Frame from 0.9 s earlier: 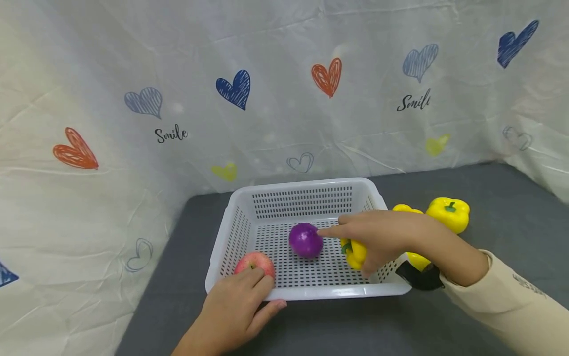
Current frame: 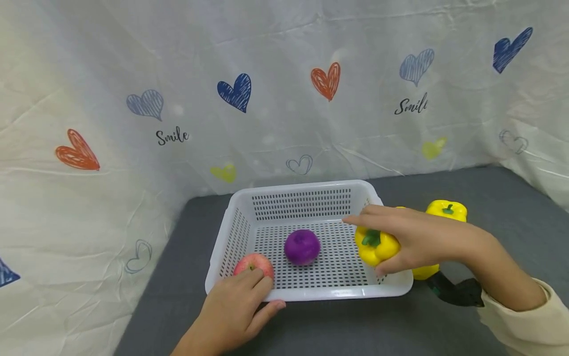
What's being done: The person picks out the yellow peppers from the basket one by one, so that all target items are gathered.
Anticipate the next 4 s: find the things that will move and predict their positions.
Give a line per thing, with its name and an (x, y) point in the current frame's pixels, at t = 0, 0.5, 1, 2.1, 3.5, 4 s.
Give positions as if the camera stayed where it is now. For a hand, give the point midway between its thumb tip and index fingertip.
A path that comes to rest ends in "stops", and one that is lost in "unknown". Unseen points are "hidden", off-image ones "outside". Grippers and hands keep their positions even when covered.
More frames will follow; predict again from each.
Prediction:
yellow bell pepper: (378, 244) (393, 246) (403, 249) (448, 250) (461, 256) (458, 254)
right hand: (355, 249) (372, 247) (383, 250) (427, 254) (441, 258) (439, 258)

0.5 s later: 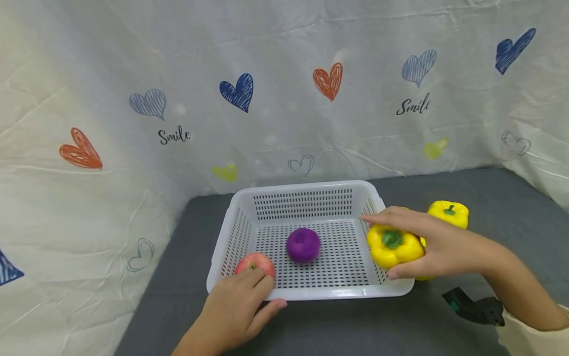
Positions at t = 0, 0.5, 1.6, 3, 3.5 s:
yellow bell pepper: (395, 246) (405, 249) (450, 251) (462, 256) (459, 255)
right hand: (373, 247) (385, 250) (428, 255) (442, 259) (440, 259)

